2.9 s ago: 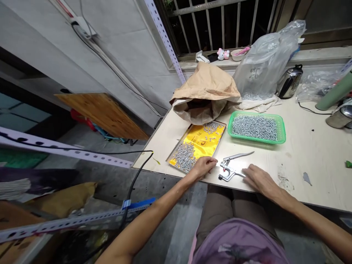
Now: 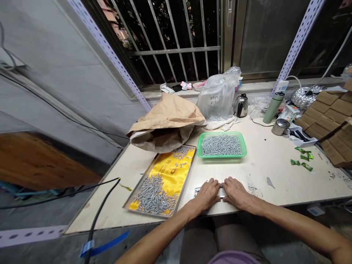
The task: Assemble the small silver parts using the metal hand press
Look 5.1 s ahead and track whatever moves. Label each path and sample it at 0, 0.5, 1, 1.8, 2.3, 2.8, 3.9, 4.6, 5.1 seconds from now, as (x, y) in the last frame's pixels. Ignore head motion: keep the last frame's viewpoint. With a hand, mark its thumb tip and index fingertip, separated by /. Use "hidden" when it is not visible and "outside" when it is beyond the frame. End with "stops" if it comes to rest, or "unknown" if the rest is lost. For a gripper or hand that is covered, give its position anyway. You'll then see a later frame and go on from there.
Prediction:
metal hand press pliers: (216, 192) (214, 191) (208, 196) (210, 196) (210, 198) (210, 198) (210, 198) (216, 194) (220, 195)
left hand: (219, 199)/(220, 190) (220, 198)/(223, 189) (236, 213)/(232, 198) (177, 194)/(174, 200) (175, 192)/(177, 195) (202, 201)/(201, 205) (202, 207)/(201, 211) (213, 202)/(212, 193) (221, 201)/(221, 193)
right hand: (225, 196)/(223, 187) (224, 197)/(222, 184) (208, 188)/(206, 187) (214, 145)/(214, 140) (221, 195)/(219, 197) (224, 200)/(224, 205) (223, 206)/(218, 177) (225, 199)/(225, 191) (226, 201)/(225, 195)

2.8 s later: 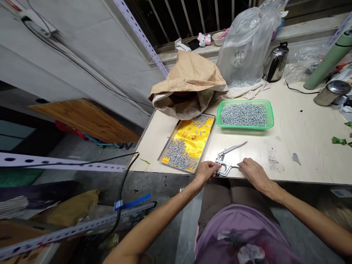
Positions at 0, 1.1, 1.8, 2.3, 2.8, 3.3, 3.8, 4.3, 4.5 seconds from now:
metal hand press pliers: (228, 164) (228, 164) (234, 162) (237, 163) (237, 162) (228, 161) stops
left hand: (220, 165)/(219, 168) (220, 170)/(219, 172) (231, 167)/(230, 160) (238, 168)/(239, 162) (239, 166)/(241, 158) (253, 179)/(251, 165) (200, 161)/(204, 159) (196, 158)/(197, 160) (197, 158)/(196, 162)
right hand: (242, 168)/(241, 172) (239, 172)/(237, 147) (242, 167)/(243, 160) (243, 169)/(243, 164) (243, 167)/(241, 157) (235, 150)/(232, 150) (223, 138)/(221, 141) (238, 149)/(234, 149) (240, 160)/(237, 162)

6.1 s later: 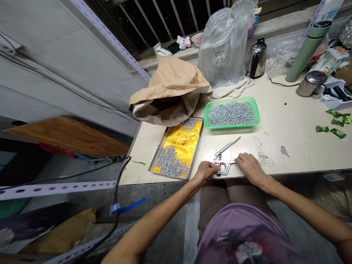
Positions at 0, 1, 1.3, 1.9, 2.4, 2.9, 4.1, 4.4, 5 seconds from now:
metal hand press pliers: (226, 161) (226, 162) (226, 163) (230, 160) (236, 161) (234, 161) (222, 160) (224, 157) (220, 163)
left hand: (221, 167)/(219, 172) (223, 171)/(218, 175) (223, 170)/(218, 176) (232, 165)/(233, 152) (236, 167)/(237, 156) (238, 163)/(236, 160) (249, 178)/(244, 163) (249, 178)/(245, 165) (190, 161)/(189, 166)
right hand: (240, 161)/(237, 165) (233, 166)/(226, 144) (235, 165)/(228, 148) (235, 165)/(232, 154) (241, 166)/(240, 156) (240, 161)/(241, 160) (224, 152)/(222, 153) (211, 167)/(213, 169) (225, 121)/(223, 116)

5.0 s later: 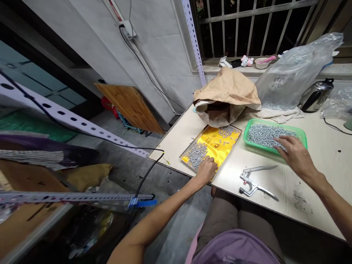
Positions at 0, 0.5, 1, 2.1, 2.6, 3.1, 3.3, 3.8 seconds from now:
left hand: (216, 166)/(214, 170) (229, 174)/(229, 175) (243, 185)/(240, 189) (244, 191)/(238, 193) (242, 191)/(239, 192) stops
right hand: (274, 145)/(270, 139) (265, 189)/(259, 186) (263, 192)/(259, 189) (263, 195)/(260, 171) (263, 196)/(262, 171) (272, 172)/(268, 174) (273, 174)/(269, 175) (264, 194)/(265, 174)

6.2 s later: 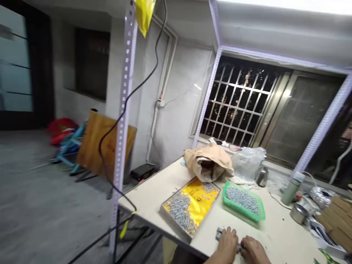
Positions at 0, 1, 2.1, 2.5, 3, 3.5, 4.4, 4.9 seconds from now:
left hand: (240, 252)/(239, 242) (239, 250)/(240, 237) (214, 244)/(212, 247) (229, 189)/(227, 186) (190, 207)/(189, 207) (191, 203)/(189, 209) (193, 203)/(193, 205) (195, 200)/(191, 205)
right hand: (245, 249)/(242, 250) (241, 255)/(240, 243) (241, 252)/(240, 259) (245, 250)/(242, 254) (244, 250)/(240, 251) stops

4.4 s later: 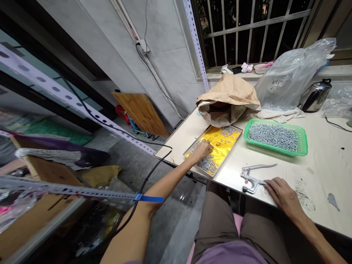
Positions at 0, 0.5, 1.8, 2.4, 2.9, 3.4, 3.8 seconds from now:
left hand: (211, 147)/(212, 148) (212, 145)/(210, 149) (211, 132)/(211, 133) (205, 142)/(202, 144) (240, 172)/(236, 172) (247, 182)/(242, 184) (248, 183)/(241, 186)

